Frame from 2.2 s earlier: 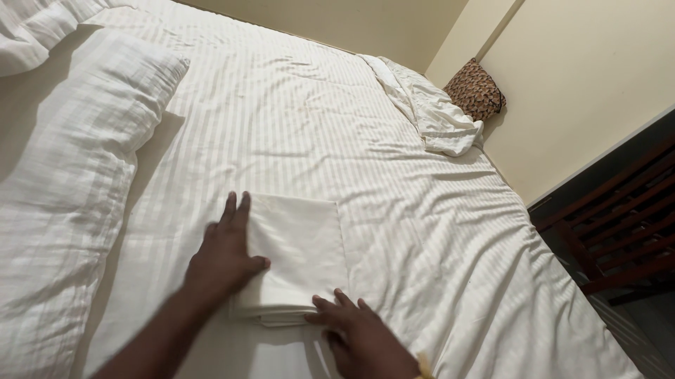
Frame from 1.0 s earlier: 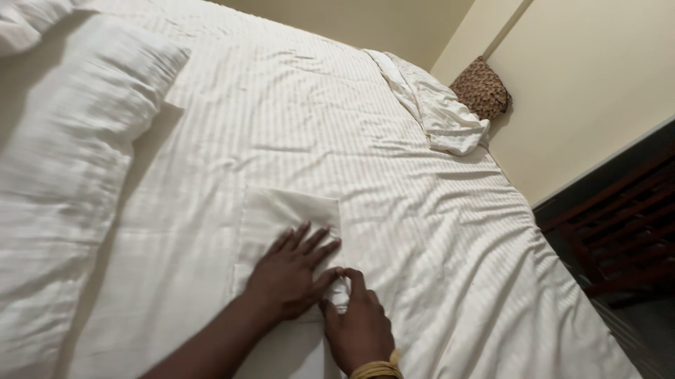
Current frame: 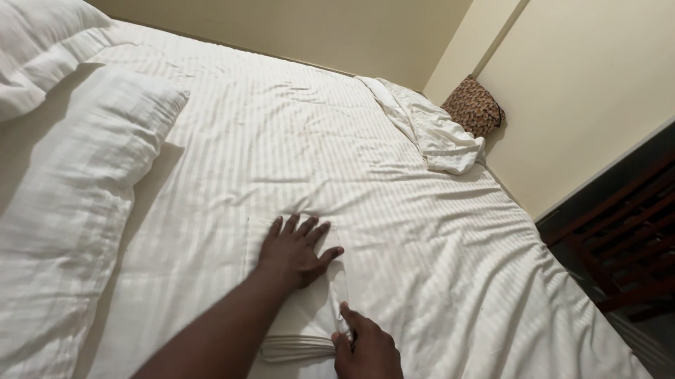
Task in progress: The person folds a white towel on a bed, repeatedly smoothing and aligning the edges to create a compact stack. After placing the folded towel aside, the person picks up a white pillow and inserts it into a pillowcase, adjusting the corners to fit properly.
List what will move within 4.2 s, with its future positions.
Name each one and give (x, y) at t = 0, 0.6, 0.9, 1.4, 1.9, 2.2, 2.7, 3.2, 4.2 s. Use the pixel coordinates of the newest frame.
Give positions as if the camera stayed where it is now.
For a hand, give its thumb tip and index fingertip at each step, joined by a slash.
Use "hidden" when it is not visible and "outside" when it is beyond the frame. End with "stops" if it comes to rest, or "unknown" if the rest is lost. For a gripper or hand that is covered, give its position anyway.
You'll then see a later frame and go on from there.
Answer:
folded white towel: (297, 284) (291, 310) (266, 334) (259, 340) (275, 335) (267, 335) (263, 330) (269, 326) (264, 313)
left hand: (339, 250)/(325, 221) (256, 260)/(241, 247) (211, 336)/(194, 258) (197, 325)/(201, 269) (258, 337)/(249, 280) (255, 340)/(240, 279) (267, 326)/(266, 277) (257, 305)/(243, 255) (282, 293)/(271, 256)
right hand: (335, 337)/(343, 307) (347, 300)/(377, 287) (312, 336)/(321, 286) (319, 324)/(319, 283) (316, 326)/(321, 285) (279, 346)/(298, 294) (276, 336)/(289, 289) (292, 324)/(318, 276) (290, 307)/(296, 269)

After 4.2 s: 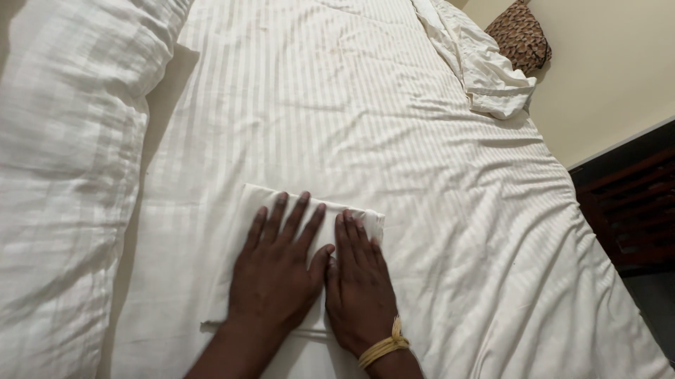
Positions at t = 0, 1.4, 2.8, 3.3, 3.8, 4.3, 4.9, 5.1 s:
folded white towel: (306, 263) (303, 273) (303, 270) (299, 266) (324, 228) (316, 228) (306, 247) (304, 247)
left hand: (329, 246)/(318, 203) (326, 252)/(306, 202) (256, 207)/(229, 189) (258, 194)/(239, 194) (273, 149)/(271, 164) (285, 183)/(265, 194) (249, 230)/(241, 199) (312, 259)/(304, 213)
right hand: (333, 260)/(340, 220) (327, 265)/(345, 222) (369, 245)/(394, 227) (374, 245)/(374, 239) (416, 224)/(405, 217) (405, 235)/(400, 232) (353, 285)/(361, 222) (324, 264)/(334, 219)

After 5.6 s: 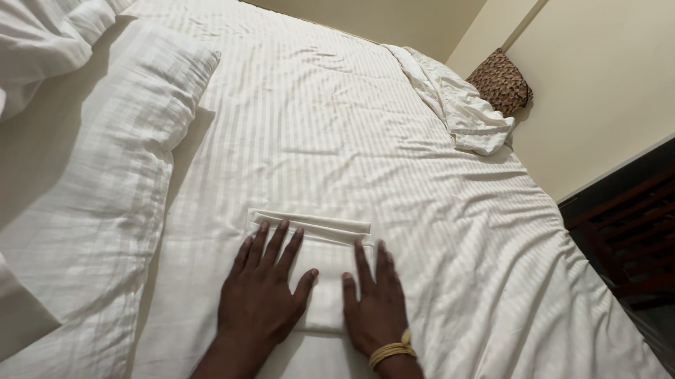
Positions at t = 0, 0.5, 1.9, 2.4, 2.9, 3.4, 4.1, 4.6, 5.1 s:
folded white towel: (310, 274) (308, 276) (308, 273) (304, 266) (308, 276) (308, 265) (326, 262) (338, 255) (335, 250)
left hand: (312, 271)/(298, 223) (328, 280)/(325, 244) (304, 265)/(300, 222) (319, 267)/(311, 226) (306, 264)/(296, 216) (323, 304)/(323, 225) (321, 294)/(325, 217) (316, 275)/(330, 214) (319, 262)/(332, 220)
right hand: (341, 278)/(357, 241) (334, 281)/(334, 249) (339, 279)/(342, 242) (330, 278)/(327, 238) (337, 280)/(340, 245) (360, 269)/(382, 233) (358, 284)/(366, 264) (364, 258)/(367, 241) (350, 252)/(350, 228)

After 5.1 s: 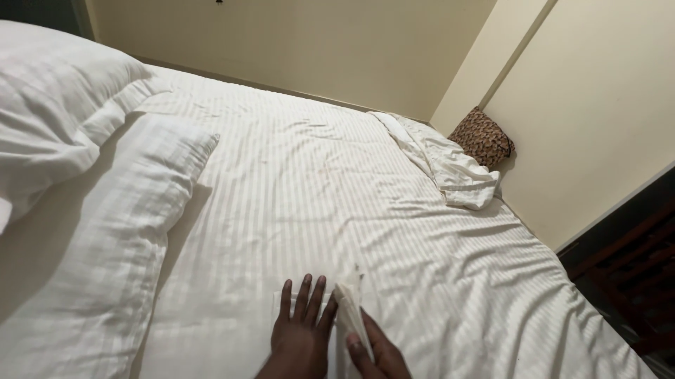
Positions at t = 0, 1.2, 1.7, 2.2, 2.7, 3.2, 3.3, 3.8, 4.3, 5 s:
folded white towel: (335, 328) (305, 326) (298, 320) (305, 334) (307, 342) (309, 363) (310, 362) (308, 372) (305, 373) outside
left hand: (319, 344)/(330, 293) (309, 321)/(272, 279) (322, 332)/(320, 295) (368, 343)/(327, 299) (349, 315)/(324, 277) (345, 305)/(331, 265) (345, 299)/(331, 261) (332, 338)/(337, 314) (325, 348)/(340, 314) (310, 361)/(286, 312)
right hand: (351, 332)/(350, 301) (332, 328)/(325, 305) unknown

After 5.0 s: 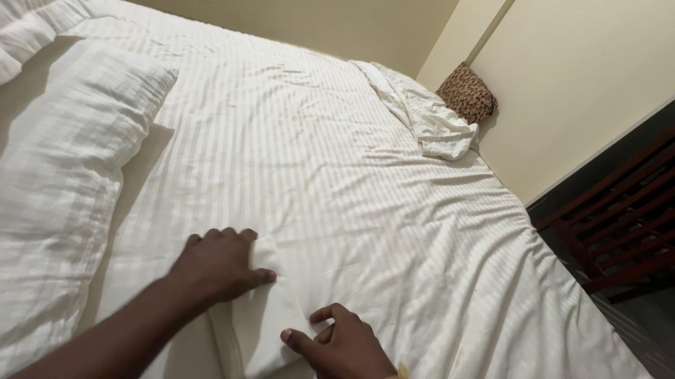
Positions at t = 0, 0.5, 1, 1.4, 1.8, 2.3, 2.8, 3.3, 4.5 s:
folded white towel: (264, 311) (276, 275) (284, 285) stops
left hand: (270, 281)/(249, 241) (235, 269)/(230, 260) (202, 319)/(226, 312) (277, 303)/(280, 254) (275, 287)/(267, 238) (248, 263)/(257, 231) (290, 288)/(287, 246) (300, 299)/(301, 261) (292, 322)/(287, 248)
right hand: (286, 337)/(322, 319) (320, 280)/(324, 277) (326, 318)/(332, 316) (283, 313)/(288, 272) (305, 301)/(322, 261) (300, 294)/(324, 252) (304, 294)/(322, 259) (305, 295)/(315, 257) (308, 298)/(326, 257)

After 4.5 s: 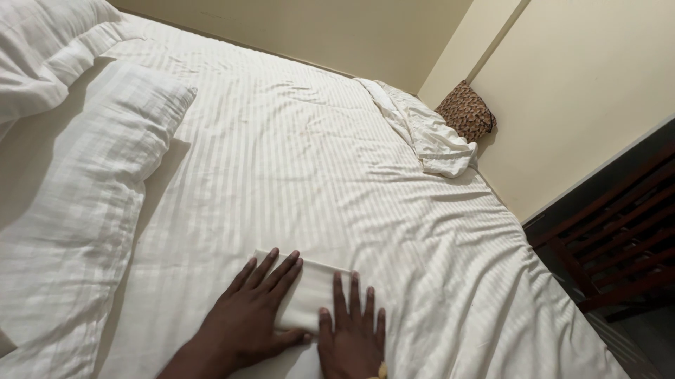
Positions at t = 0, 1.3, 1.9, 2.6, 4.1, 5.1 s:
folded white towel: (299, 295) (309, 283) (300, 277) (304, 285) (307, 296) (304, 301)
left hand: (305, 332)/(301, 260) (300, 250)/(287, 251) (284, 286)/(247, 232) (309, 299)/(285, 253) (336, 325)/(312, 274) (288, 329)/(264, 279)
right hand: (319, 309)/(337, 270) (355, 272)/(356, 274) (333, 297)/(339, 274) (313, 315)/(349, 277) (302, 352)/(329, 286) (336, 324)/(362, 289)

